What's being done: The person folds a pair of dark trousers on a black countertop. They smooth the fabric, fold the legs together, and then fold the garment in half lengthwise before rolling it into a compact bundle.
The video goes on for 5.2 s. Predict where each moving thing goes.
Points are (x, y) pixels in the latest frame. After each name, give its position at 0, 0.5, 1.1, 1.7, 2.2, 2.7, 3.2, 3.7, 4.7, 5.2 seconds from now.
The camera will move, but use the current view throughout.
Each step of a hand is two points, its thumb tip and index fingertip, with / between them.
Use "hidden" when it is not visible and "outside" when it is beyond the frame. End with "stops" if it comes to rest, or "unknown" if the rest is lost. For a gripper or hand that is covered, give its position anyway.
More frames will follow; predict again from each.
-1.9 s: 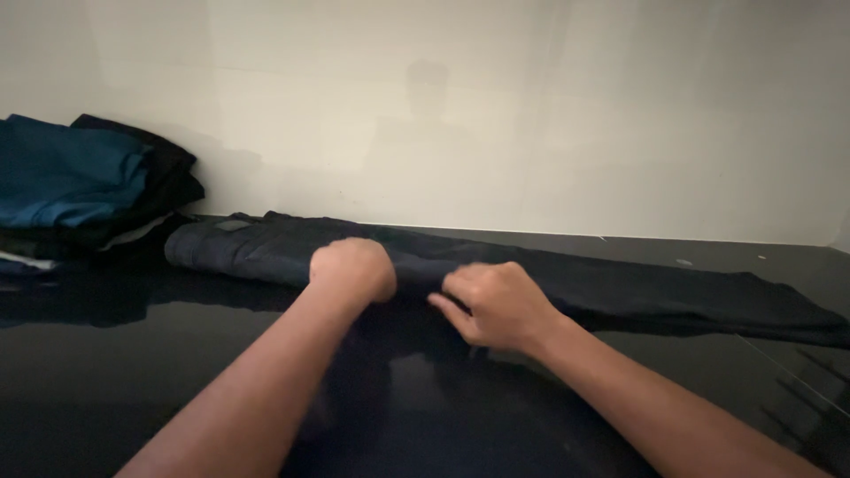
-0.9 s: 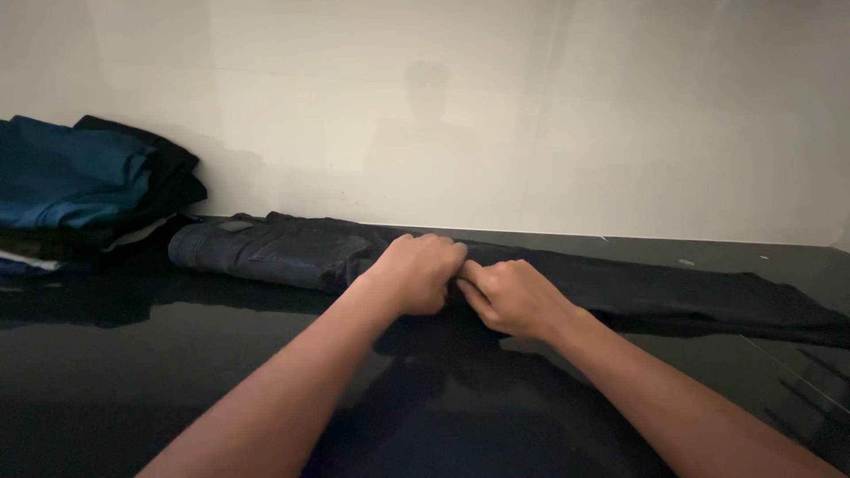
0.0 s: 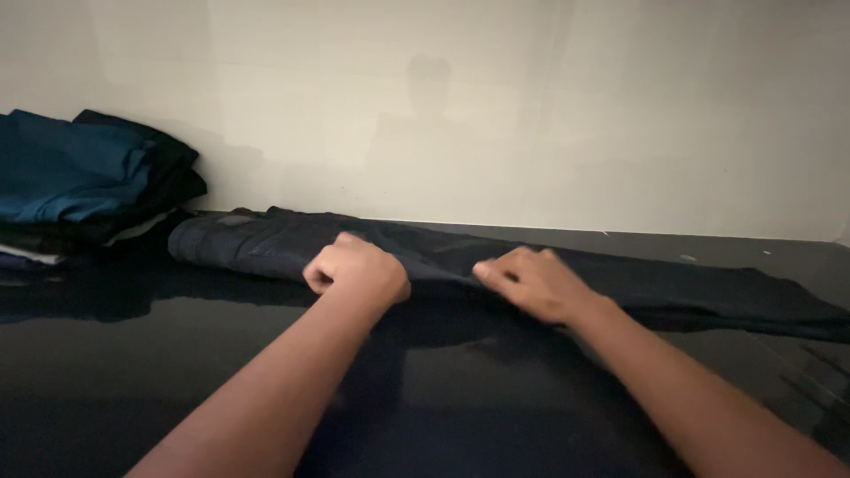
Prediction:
dark navy trousers: (462, 263) (467, 261) (475, 259) (491, 264) (476, 268) (471, 254) (469, 263) (467, 259) (474, 279) (472, 270)
left hand: (384, 291)/(362, 280) (406, 258)/(345, 234) (400, 250)/(356, 222) (427, 261)/(384, 236) (433, 275)/(408, 249) (420, 265)/(389, 237) (451, 297)/(387, 255) (418, 270)/(387, 251) (463, 258)/(435, 268) (329, 259)/(311, 235)
right hand: (480, 271)/(487, 275) (516, 277)/(539, 261) (515, 275)/(545, 260) (523, 259)/(545, 261) (492, 259)/(493, 244) (490, 216)/(493, 212) (492, 246)/(493, 238) (495, 234)/(493, 222) (493, 251)/(498, 241) (494, 247)/(504, 238)

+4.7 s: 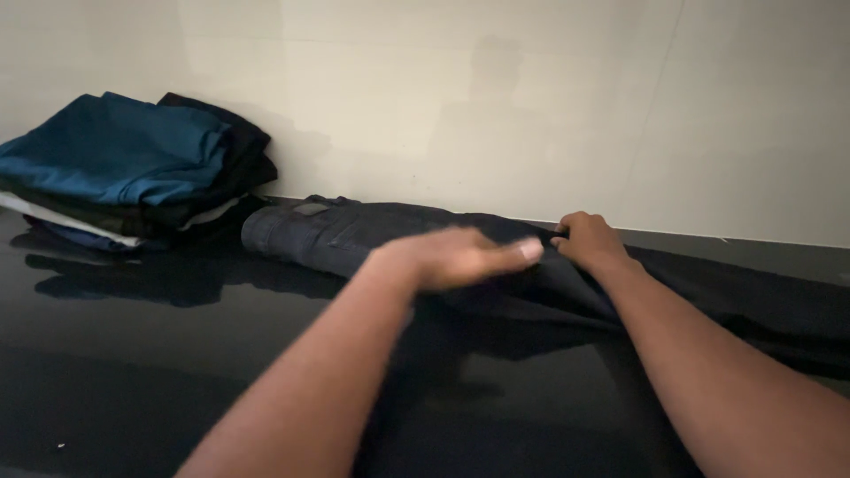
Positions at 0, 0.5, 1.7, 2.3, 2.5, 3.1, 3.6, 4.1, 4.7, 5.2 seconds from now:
dark navy trousers: (531, 274) (532, 264) (528, 287) (534, 301) (536, 296) (535, 296) (539, 290) (540, 295) stops
left hand: (533, 251)/(497, 260) (385, 245)/(367, 221) (417, 251)/(404, 231) (426, 249)/(412, 238) (422, 240)/(417, 222) (405, 228)/(404, 221) (410, 199)/(408, 195) (402, 234)/(400, 228) (399, 213)/(396, 207) (392, 233)/(385, 229)
right hand: (554, 244)/(560, 234) (556, 240)/(567, 230) (595, 265)/(611, 260) (621, 263)/(624, 270) (637, 245)/(639, 254) (653, 265)/(647, 256) (652, 259)/(658, 259) (654, 257)/(654, 256) (660, 265)/(657, 259) (669, 264)/(659, 263)

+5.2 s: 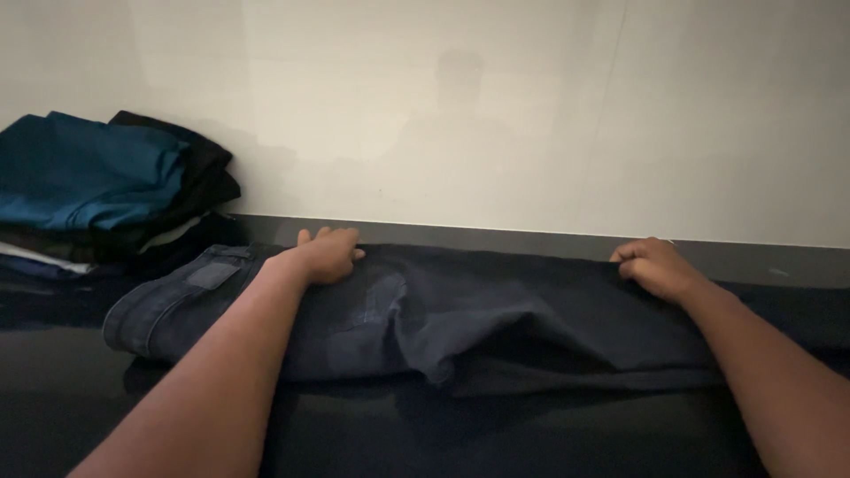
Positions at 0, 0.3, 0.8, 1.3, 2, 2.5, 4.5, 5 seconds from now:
dark navy trousers: (502, 313) (499, 312) (500, 314) (494, 316) (467, 303) (433, 292) (452, 312) (463, 315)
left hand: (359, 255)/(352, 251) (353, 239)/(348, 235) (352, 249)/(344, 244) (347, 248)/(341, 246) (343, 251)/(344, 245) (585, 272)/(561, 262) (606, 275)/(594, 268) (623, 278)/(611, 267)
right hand: (622, 274)/(613, 273) (615, 264)/(619, 274) (628, 268)/(624, 280) (683, 286)/(700, 291) (686, 275)/(693, 275) (694, 271)/(686, 277) unknown

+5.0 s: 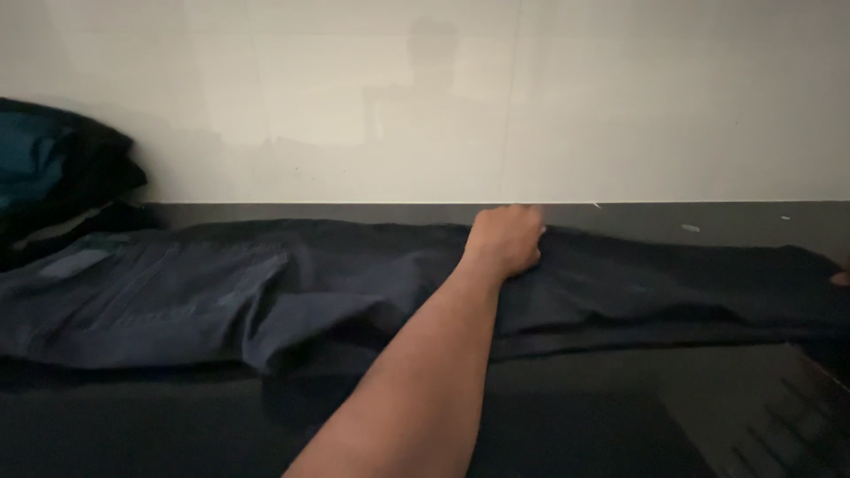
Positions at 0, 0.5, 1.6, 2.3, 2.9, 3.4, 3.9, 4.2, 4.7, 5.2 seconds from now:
dark navy trousers: (388, 285) (368, 273) (373, 272) (388, 263) (389, 270) (393, 269) (393, 269) (396, 273) (401, 274) (411, 275)
left hand: (539, 239)/(530, 230) (515, 227)/(506, 224) (602, 324)/(563, 293) (609, 297)/(595, 290) (591, 281)/(591, 266) (607, 289)/(616, 286) (618, 293)/(615, 296) (633, 314)/(622, 309) (643, 329)/(687, 299) (665, 322)/(639, 296)

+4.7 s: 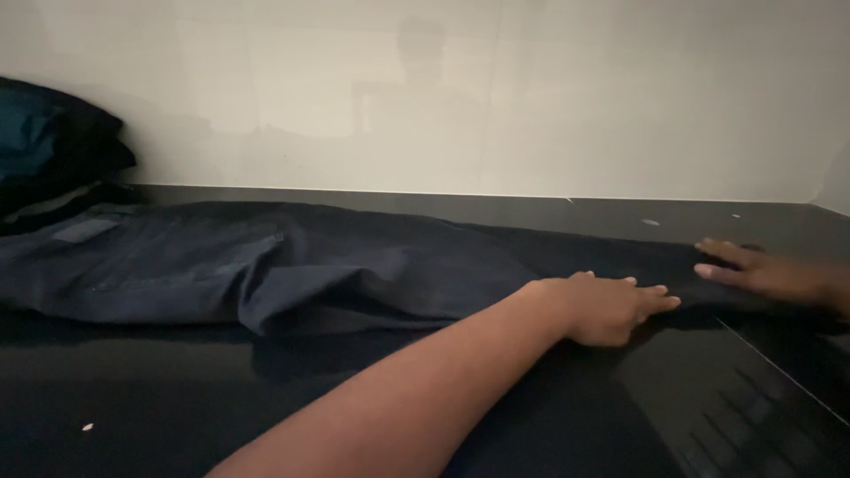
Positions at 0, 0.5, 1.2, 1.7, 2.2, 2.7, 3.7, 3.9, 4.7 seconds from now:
left hand: (633, 329)/(677, 302) (654, 324)/(630, 297) (636, 314)/(625, 282) (625, 312)/(635, 282) (637, 324)/(648, 284) (664, 347)/(671, 301) (668, 352)/(666, 290) (667, 342)/(649, 287) (676, 363)/(691, 320)
right hand: (705, 268)/(713, 242) (726, 246)/(730, 246) (766, 247)/(773, 263) (766, 241)/(781, 250) (764, 242)/(780, 234) (715, 259)/(719, 244) (692, 271)/(696, 248) (694, 271)/(704, 246) (612, 268)/(631, 240)

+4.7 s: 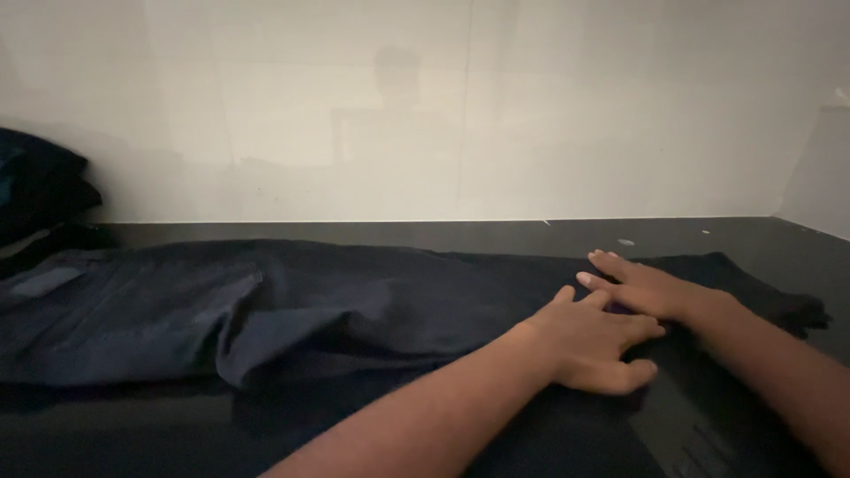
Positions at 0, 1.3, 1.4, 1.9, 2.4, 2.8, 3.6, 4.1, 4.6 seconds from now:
dark navy trousers: (380, 308) (395, 334) (384, 332) (380, 320) (380, 332) (387, 333) (389, 334) stops
left hand: (645, 372)/(657, 330) (468, 309)/(440, 272) (441, 303)/(420, 270) (367, 293)/(373, 266) (405, 310)/(406, 278) (414, 298)/(425, 280) (418, 301)/(418, 275) (413, 302)/(415, 276) (410, 305)/(414, 275)
right hand: (584, 282)/(600, 254) (595, 279)/(606, 256) (595, 279)/(609, 257) (595, 283)/(607, 259) (607, 280)/(613, 266) (433, 270)/(448, 246) (605, 285)/(620, 263) (680, 286)/(679, 273) (679, 280)/(679, 262)

